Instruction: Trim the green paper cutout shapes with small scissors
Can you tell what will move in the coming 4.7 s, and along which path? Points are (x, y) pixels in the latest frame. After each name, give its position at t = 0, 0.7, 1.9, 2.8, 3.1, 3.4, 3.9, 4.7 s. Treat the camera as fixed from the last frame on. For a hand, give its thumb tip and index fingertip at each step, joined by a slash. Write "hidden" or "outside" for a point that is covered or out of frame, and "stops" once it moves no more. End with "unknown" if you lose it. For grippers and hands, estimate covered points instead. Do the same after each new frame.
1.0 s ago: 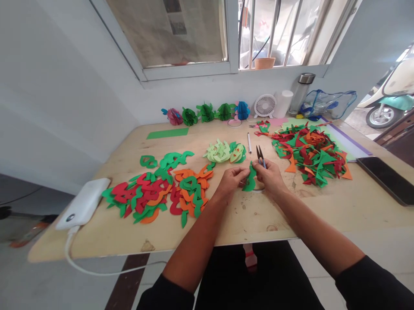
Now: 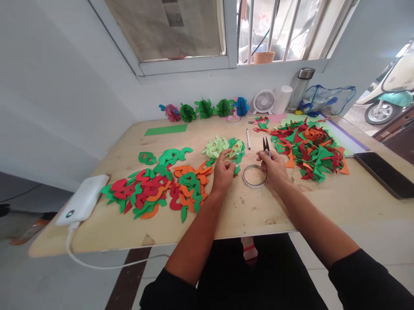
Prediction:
small thread snips: (267, 149) (278, 146) (275, 147) (271, 146) (269, 147) stops
curvy green paper cutout: (235, 164) (259, 174) (249, 163) (246, 162) (243, 162) (242, 160) (240, 157) (237, 153)
thin white tape roll: (254, 176) (257, 176) (261, 164) (254, 170) (253, 166) (252, 164) (247, 164) (245, 165)
left hand: (237, 165)/(236, 154) (261, 189)/(261, 186) (256, 175)/(256, 175) (260, 172)/(257, 169) (259, 171)/(254, 165) (259, 171)/(250, 163) (251, 168)/(251, 158) (246, 166)/(250, 159)
right hand: (259, 151)/(258, 155) (269, 147)/(269, 150) (264, 149)/(265, 151) (258, 154)/(261, 149) (257, 156)/(258, 151) (255, 156)/(257, 151) (257, 155)/(258, 150) (261, 153)/(258, 152)

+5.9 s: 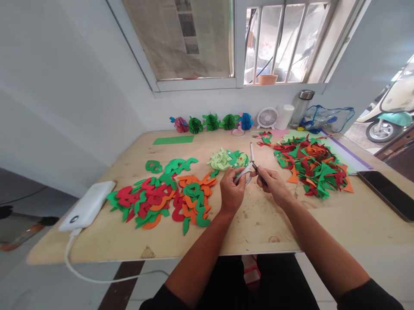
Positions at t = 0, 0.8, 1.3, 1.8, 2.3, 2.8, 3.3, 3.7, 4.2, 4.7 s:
right hand: (258, 167)/(252, 178) (257, 167)/(253, 179) (256, 168)/(252, 178) (254, 171)/(254, 181) (255, 171)/(254, 180) (252, 173)/(252, 179) (252, 174)/(252, 180) (252, 174)/(252, 180) (252, 175)/(254, 180) (250, 177)/(252, 183)

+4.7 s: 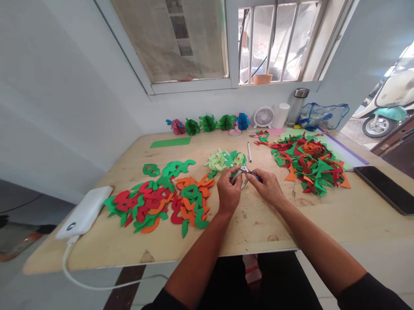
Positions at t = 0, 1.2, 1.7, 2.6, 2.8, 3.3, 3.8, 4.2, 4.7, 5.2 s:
small thread snips: (253, 175) (258, 168) (268, 163) (265, 167) (263, 169) (256, 173) (255, 175) (256, 172) stops
thin white tape roll: (240, 177) (243, 178) (243, 174) (261, 177) (259, 177) (256, 179) stops
left hand: (241, 174)/(241, 168) (242, 174)/(242, 167) (242, 174)/(241, 167) (249, 168)/(249, 164) (246, 168)/(246, 164) (245, 168)/(247, 167) (244, 168)/(245, 169) (244, 169)/(245, 170) (243, 170)/(246, 168) (247, 169)/(247, 172)
right hand: (247, 176)/(250, 182) (253, 170)/(257, 178) (262, 163)/(263, 172) (267, 160)/(258, 170) (263, 162)/(254, 173) (255, 166)/(250, 177) (253, 167)/(248, 179) (256, 165)/(251, 177) (258, 164)/(253, 176) (259, 164)/(253, 175)

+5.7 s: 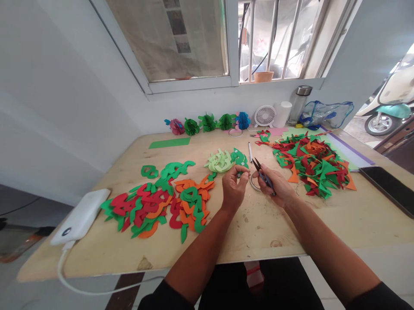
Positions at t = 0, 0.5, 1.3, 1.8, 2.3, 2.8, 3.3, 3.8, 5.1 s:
small thread snips: (262, 173) (262, 172) (265, 171) (269, 168) (271, 169) (269, 170) (271, 172) (267, 177) (257, 174)
curvy green paper cutout: (239, 160) (241, 161) (246, 164) (251, 165) (259, 200) (245, 243) (227, 231) (237, 198) (234, 160)
thin white tape roll: (259, 182) (259, 181) (261, 183) (265, 183) (268, 185) (266, 186) (266, 187) (269, 189) (261, 180)
left hand: (247, 174)/(248, 174) (244, 176)/(250, 180) (259, 177)/(256, 182) (264, 181)/(265, 181) (272, 227)/(271, 229) (253, 267)/(249, 282) (244, 251)/(241, 234) (245, 215)/(242, 205) (237, 167)/(241, 166)
right hand: (261, 166)/(256, 178) (262, 166)/(256, 178) (265, 163)/(261, 175) (269, 160)/(262, 169) (270, 160)/(265, 170) (267, 161)/(263, 171) (268, 161)/(263, 171) (266, 167)/(259, 175) (251, 176)/(252, 178)

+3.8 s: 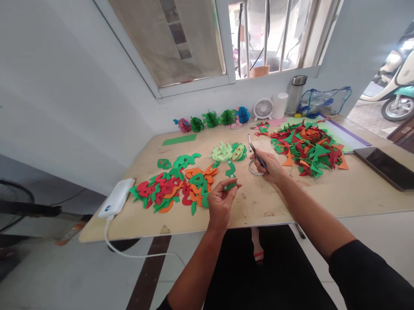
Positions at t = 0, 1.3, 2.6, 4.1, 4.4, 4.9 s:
small thread snips: (259, 158) (248, 155) (244, 161) (244, 163) (244, 162) (252, 160)
curvy green paper cutout: (231, 175) (230, 146) stops
left hand: (238, 188)/(236, 180) (233, 152)/(237, 152) (237, 155)/(236, 156) (238, 157)/(236, 154) (236, 155)/(234, 152) (235, 155)/(233, 151)
right hand: (256, 150)/(252, 158) (245, 160)/(247, 162) (242, 166)/(245, 165) (241, 168)/(246, 169) (242, 167)/(247, 168) (252, 164)/(257, 163)

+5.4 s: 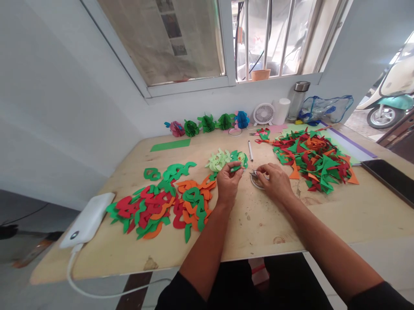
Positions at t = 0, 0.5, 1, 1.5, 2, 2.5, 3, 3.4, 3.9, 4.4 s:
small thread snips: (257, 175) (260, 177) (265, 179) (270, 182) stops
curvy green paper cutout: (235, 161) (240, 162) (241, 161) (249, 165) (257, 168) (259, 169) (260, 167) (260, 168) (272, 161) (272, 162)
left hand: (244, 169)/(240, 163) (250, 172)/(247, 165) (250, 172)/(247, 166) (258, 177)/(256, 172) (265, 182)/(262, 178) (266, 183)/(264, 179) (262, 179)/(258, 169) (262, 182)/(255, 163) (270, 183)/(254, 157) (297, 274)/(292, 203)
right hand: (258, 173)/(257, 175) (253, 174)/(253, 176) (252, 174)/(256, 179) (264, 163)/(263, 159) (263, 167)/(265, 156) (262, 167)/(264, 158) (263, 166)/(266, 158) (263, 166)/(266, 158) (274, 159)/(278, 153) (273, 159)/(277, 155)

